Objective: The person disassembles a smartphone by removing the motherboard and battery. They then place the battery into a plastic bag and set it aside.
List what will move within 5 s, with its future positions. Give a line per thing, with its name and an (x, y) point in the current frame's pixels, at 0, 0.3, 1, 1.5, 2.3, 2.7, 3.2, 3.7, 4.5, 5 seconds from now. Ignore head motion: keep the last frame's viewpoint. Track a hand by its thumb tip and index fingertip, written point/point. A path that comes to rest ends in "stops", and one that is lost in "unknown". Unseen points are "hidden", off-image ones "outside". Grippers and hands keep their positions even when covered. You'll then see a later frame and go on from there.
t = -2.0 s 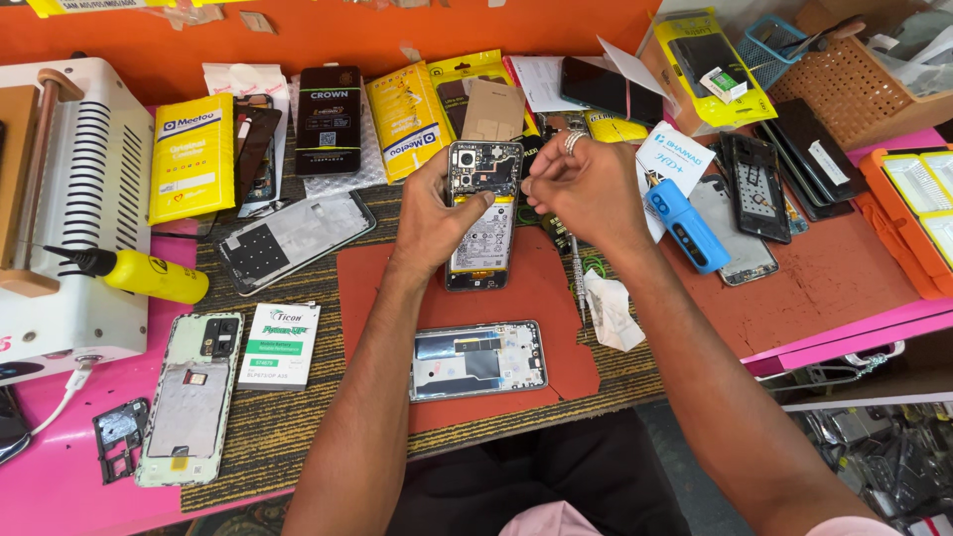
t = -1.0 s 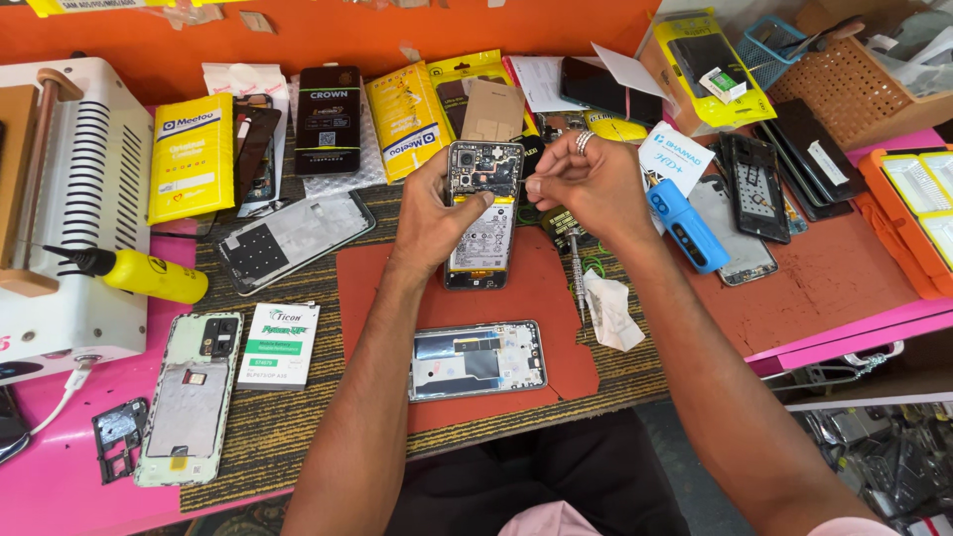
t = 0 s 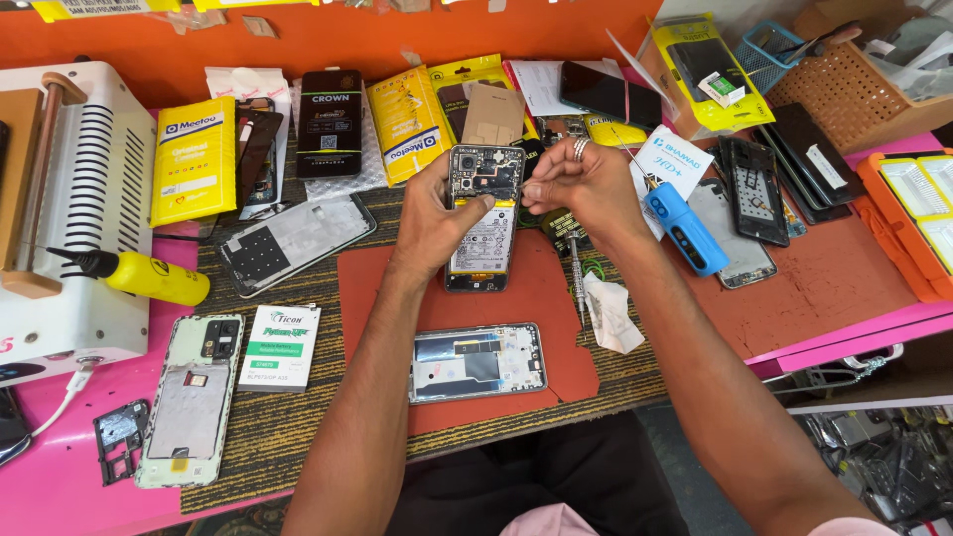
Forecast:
small white pry pick: hidden hidden hidden hidden hidden (514, 180) (492, 182) stops
black phone motherboard with cameras: (485, 170) (485, 170) (486, 171) (485, 171) (488, 172) (464, 162) (442, 171) (448, 175) stops
left hand: (490, 203)/(491, 165) (488, 200)/(488, 162) (488, 202)/(488, 162) (489, 201)/(489, 165) (490, 204)/(492, 167) (476, 188)/(467, 161) (465, 179)/(459, 160) (472, 189)/(468, 169) stops
right hand: (530, 184)/(539, 174) (533, 188)/(543, 178) (529, 190)/(537, 183) (529, 189)/(537, 184) (530, 191)/(537, 185) (522, 185)/(524, 175) (492, 193)/(491, 188) stops

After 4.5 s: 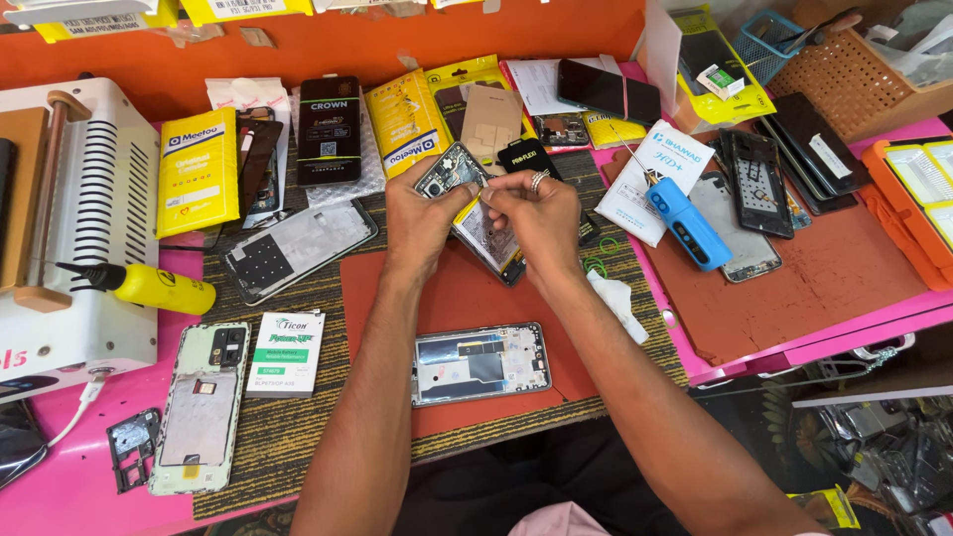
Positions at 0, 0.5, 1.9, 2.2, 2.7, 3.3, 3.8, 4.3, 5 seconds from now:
opened smartphone with exposed battery: (476, 216) (475, 216) (473, 217) (474, 217) (477, 217) (475, 243) (474, 245) stops
black phone motherboard with cameras: (450, 173) (449, 173) (450, 173) (450, 174) (447, 174) (468, 190) (463, 190) (456, 191) (461, 197)
left hand: (473, 188)/(469, 168) (472, 187)/(470, 168) (473, 190)/(471, 171) (473, 190)/(471, 172) (471, 188)/(468, 168) (487, 216)/(474, 178) (476, 203)/(470, 190) (459, 207)/(460, 187) (440, 213)/(460, 191)
right hand: (487, 193)/(488, 185) (486, 193)/(487, 190) (486, 193)/(489, 187) (487, 192)/(490, 187) (503, 198)/(504, 189) (525, 203)/(517, 198) (495, 205)/(481, 196) (490, 208)/(477, 197) (489, 214)/(476, 205)

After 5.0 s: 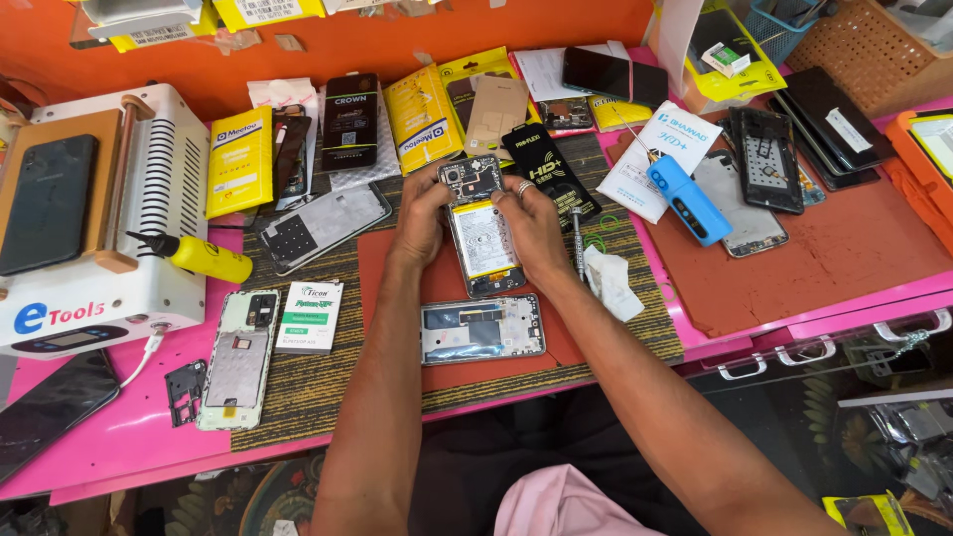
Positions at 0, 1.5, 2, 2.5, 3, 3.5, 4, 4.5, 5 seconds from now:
left hand: (451, 193)/(469, 174) (472, 206)/(475, 173) (477, 193)/(474, 171) (477, 192)/(469, 168) (480, 203)/(471, 163) (483, 210)/(474, 163) (481, 200)/(472, 162) (492, 204)/(474, 157) (470, 188)/(467, 159)

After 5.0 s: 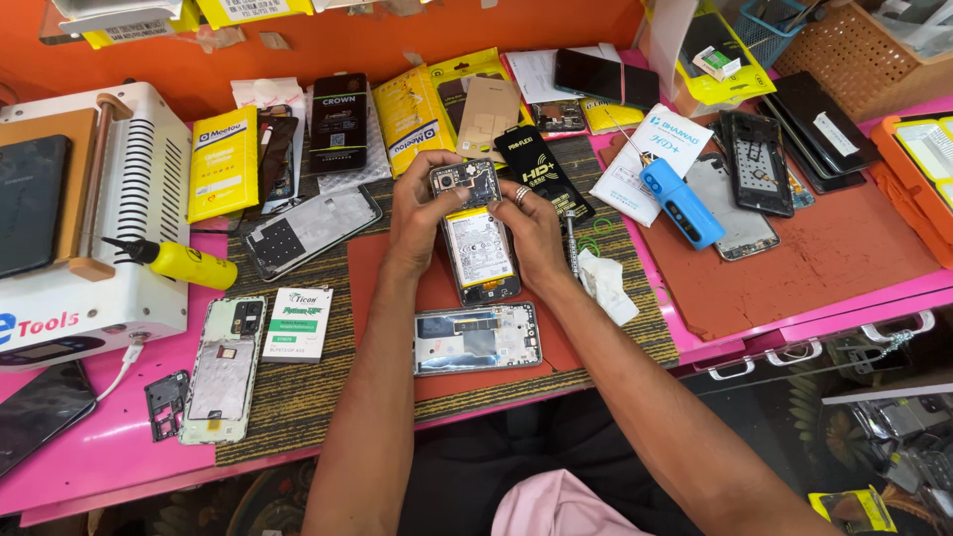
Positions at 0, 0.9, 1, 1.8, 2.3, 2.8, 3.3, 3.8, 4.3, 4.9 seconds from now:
small white pry pick: hidden hidden hidden hidden (527, 228) (522, 222) (518, 216) stops
left hand: (464, 193)/(460, 164) (437, 183)/(453, 170) (437, 184)/(454, 169) (469, 213)/(473, 179) (468, 211)/(480, 171) (469, 219)/(483, 161) (491, 218)/(480, 175) stops
right hand: (494, 204)/(482, 186) (495, 203)/(481, 186) (496, 203)/(482, 187) (499, 202)/(492, 185) (561, 235)/(567, 229) (534, 233)/(535, 229) (532, 227)/(538, 223) (523, 217)/(518, 208) stops

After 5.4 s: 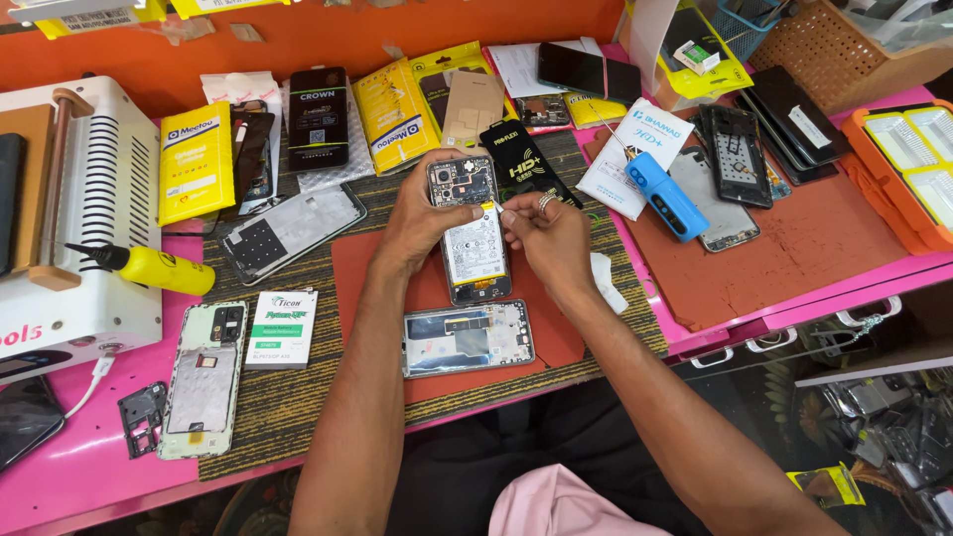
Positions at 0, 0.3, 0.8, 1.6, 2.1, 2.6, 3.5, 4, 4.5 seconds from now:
opened smartphone with exposed battery: (471, 232) (471, 230) (473, 232) (474, 230) (473, 232) (473, 232) (479, 236) (481, 237) (488, 246)
left hand: (480, 217)/(467, 162) (481, 217)/(468, 162) (471, 212)/(470, 155) (460, 218)/(468, 157) (460, 219)/(466, 158) (459, 221)/(468, 156) (456, 212)/(469, 156) (455, 215)/(468, 157) (463, 208)/(463, 165)
right hand: (506, 215)/(504, 211) (505, 215)/(503, 209) (508, 215)/(506, 209) (505, 204)/(498, 187) (494, 214)/(492, 185) (497, 208)/(481, 167) (499, 212)/(497, 172) (499, 211)/(495, 175) (494, 217)/(489, 182)

